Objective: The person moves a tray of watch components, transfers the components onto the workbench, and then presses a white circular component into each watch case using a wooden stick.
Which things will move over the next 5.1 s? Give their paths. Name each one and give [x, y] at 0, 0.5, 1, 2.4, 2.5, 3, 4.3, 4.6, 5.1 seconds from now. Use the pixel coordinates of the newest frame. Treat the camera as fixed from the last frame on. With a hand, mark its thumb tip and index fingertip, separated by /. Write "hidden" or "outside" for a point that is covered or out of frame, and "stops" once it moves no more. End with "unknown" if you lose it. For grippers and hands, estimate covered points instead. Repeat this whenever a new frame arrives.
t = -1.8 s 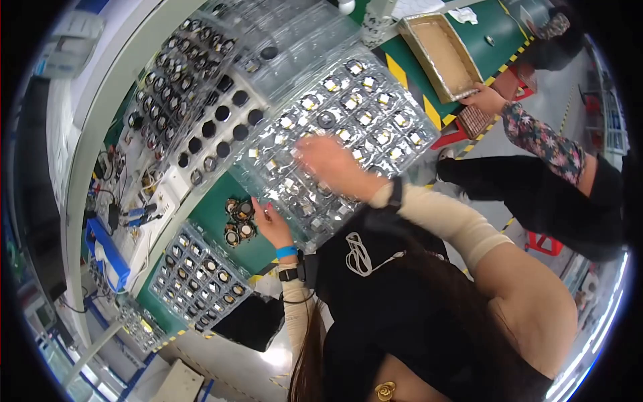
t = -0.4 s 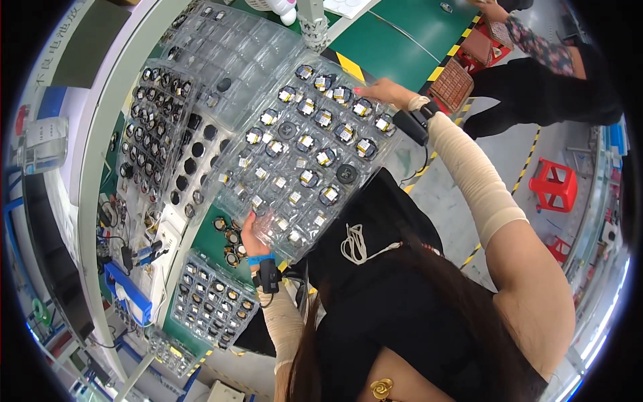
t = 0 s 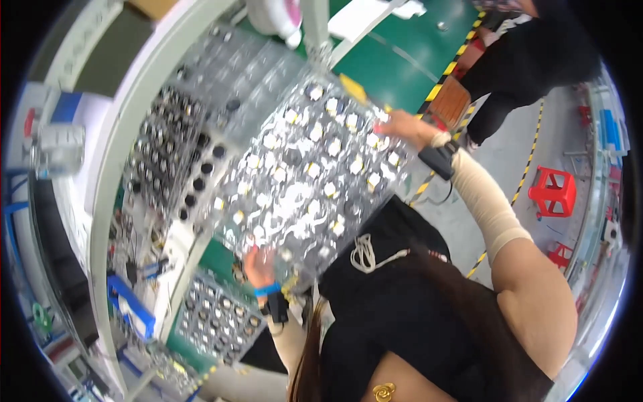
clear plastic tray of watch cases with white-labelled batteries: [306, 176] [334, 58] outside outside stops
white foam pad: [357, 17] [357, 17] hidden outside outside outside [355, 32] stops
left hand: [251, 249]/[251, 240] [290, 98]/[292, 95] outside outside outside [347, 6]/[344, 13] [373, 175]/[356, 174] [333, 231]/[313, 233] [322, 247]/[304, 251]
right hand: [374, 130]/[376, 133] [387, 11]/[388, 15] outside outside outside outside [410, 88]/[404, 87] [390, 113]/[384, 105] [348, 175]/[340, 166]

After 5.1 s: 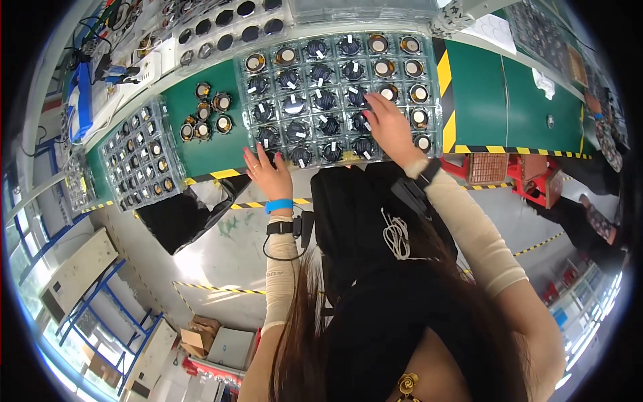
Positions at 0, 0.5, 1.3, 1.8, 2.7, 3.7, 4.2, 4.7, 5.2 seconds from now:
round black watch case: [356, 96] [355, 104] [366, 115] [358, 94] stops
right hand: [366, 112]/[367, 97] [360, 114]/[363, 106] [378, 118]/[375, 117] [370, 109]/[366, 102] [378, 114]/[375, 106] [446, 125]/[446, 118] [444, 125]/[443, 120] unknown

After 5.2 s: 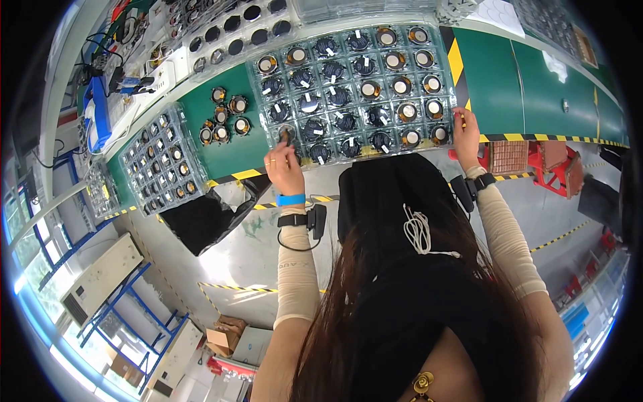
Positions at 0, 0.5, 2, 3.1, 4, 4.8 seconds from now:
left hand: [290, 150]/[289, 151] [283, 160]/[283, 156] [281, 115]/[265, 109] [283, 123]/[280, 115] [273, 130]/[264, 125] [255, 113]/[252, 113]
right hand: [457, 115]/[456, 110] [458, 112]/[454, 105] [505, 268]/[448, 215] [441, 162]/[431, 160] [450, 127]/[454, 119] [437, 64]/[443, 60]

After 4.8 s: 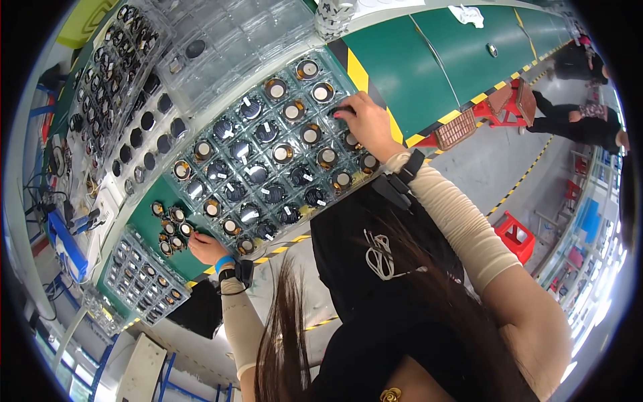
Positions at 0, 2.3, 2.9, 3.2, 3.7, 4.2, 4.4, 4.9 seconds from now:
round black watch case: [341, 112] hidden [367, 77] [380, 71] [388, 74] [398, 84] stops
round black watch case: [321, 92] [324, 93] [366, 76] [379, 70] [370, 78] stops
watch case with white-labelled battery: [492, 49] [492, 49] [492, 49] [492, 49] [492, 49] [478, 46] [471, 45] [484, 73]
left hand: [195, 231]/[193, 231] [197, 228]/[195, 228] [198, 225]/[195, 224] [199, 224]/[196, 224] [196, 226]/[194, 225] [194, 237]/[192, 235] [192, 242]/[190, 242] [190, 252]/[189, 253]
right hand: [338, 111]/[343, 102] [323, 95]/[324, 79] [381, 68]/[385, 62] [398, 59]/[400, 55] [409, 64]/[411, 55] [494, 60]/[496, 37] [493, 62]/[491, 36] [494, 101]/[493, 74]

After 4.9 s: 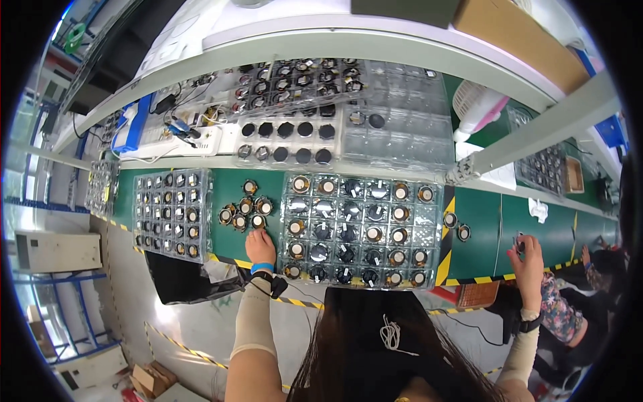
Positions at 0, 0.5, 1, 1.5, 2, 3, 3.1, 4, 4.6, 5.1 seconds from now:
watch case with white-labelled battery: [519, 244] [517, 243] [421, 186] [244, 75] hidden hidden hidden hidden hidden hidden
round black watch case: [263, 206] [263, 206] [263, 206] [263, 206] [263, 206] [263, 206] [263, 206] [261, 203] [258, 200] [323, 224]
round black watch case: [246, 206] [246, 206] [246, 206] [246, 206] [246, 206] [242, 202] [242, 202] [234, 212] hidden hidden
round black watch case: [226, 215] [226, 215] [226, 215] [226, 215] [226, 215] [226, 215] [226, 215] [224, 209] [237, 207] [232, 202]
left hand: [264, 231]/[262, 231] [258, 231]/[257, 231] [249, 225]/[248, 225] [239, 222]/[238, 221] [238, 221]/[238, 218] [233, 212]/[228, 199] [229, 212]/[224, 199] [222, 216]/[217, 211] [237, 209]/[234, 194] [242, 202]/[234, 193]
right hand: [516, 252]/[521, 237] [509, 246]/[515, 229] [382, 172]/[382, 157] [231, 83]/[234, 74] [215, 102]/[215, 96] [317, 282]/[313, 275] [316, 281]/[312, 275] [240, 216]/[239, 201] [250, 210]/[251, 191] [308, 225]/[320, 206]

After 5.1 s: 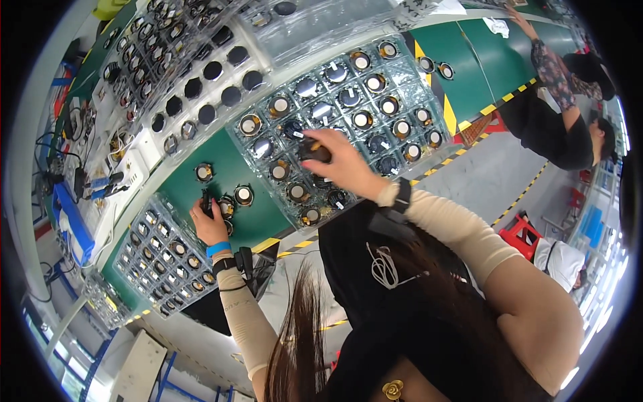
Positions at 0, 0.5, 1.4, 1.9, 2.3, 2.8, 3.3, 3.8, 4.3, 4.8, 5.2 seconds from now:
round black watch case: [249, 125] [249, 125] [243, 129] [277, 154] [324, 191] [350, 186] [406, 149] [436, 82] stops
round black watch case: [388, 49] [388, 49] [388, 49] [388, 49] [388, 49] [388, 49] [388, 49] [388, 49] [388, 49] [432, 41] [432, 50]
round black watch case: [314, 152] [379, 141] stops
round black watch case: [208, 204] [195, 205] [215, 205] [223, 211] stops
left hand: [215, 199]/[201, 198] [200, 202]/[193, 207] [206, 196]/[201, 193] [250, 184]/[250, 166] [315, 170]/[326, 159] [362, 157]/[375, 150] [444, 121]/[440, 112] [411, 150]/[404, 140] [328, 187]/[308, 181] [339, 191]/[316, 180] [347, 187]/[327, 174]
right hand: [307, 168]/[304, 135] [379, 153]/[378, 127] [248, 134]/[242, 116] [278, 156]/[280, 141] [399, 101]/[398, 93] [456, 115]/[455, 109] [458, 128]/[453, 119] [468, 85]/[468, 79] [427, 61]/[427, 52] [434, 44]/[435, 45] [454, 69]/[452, 64]

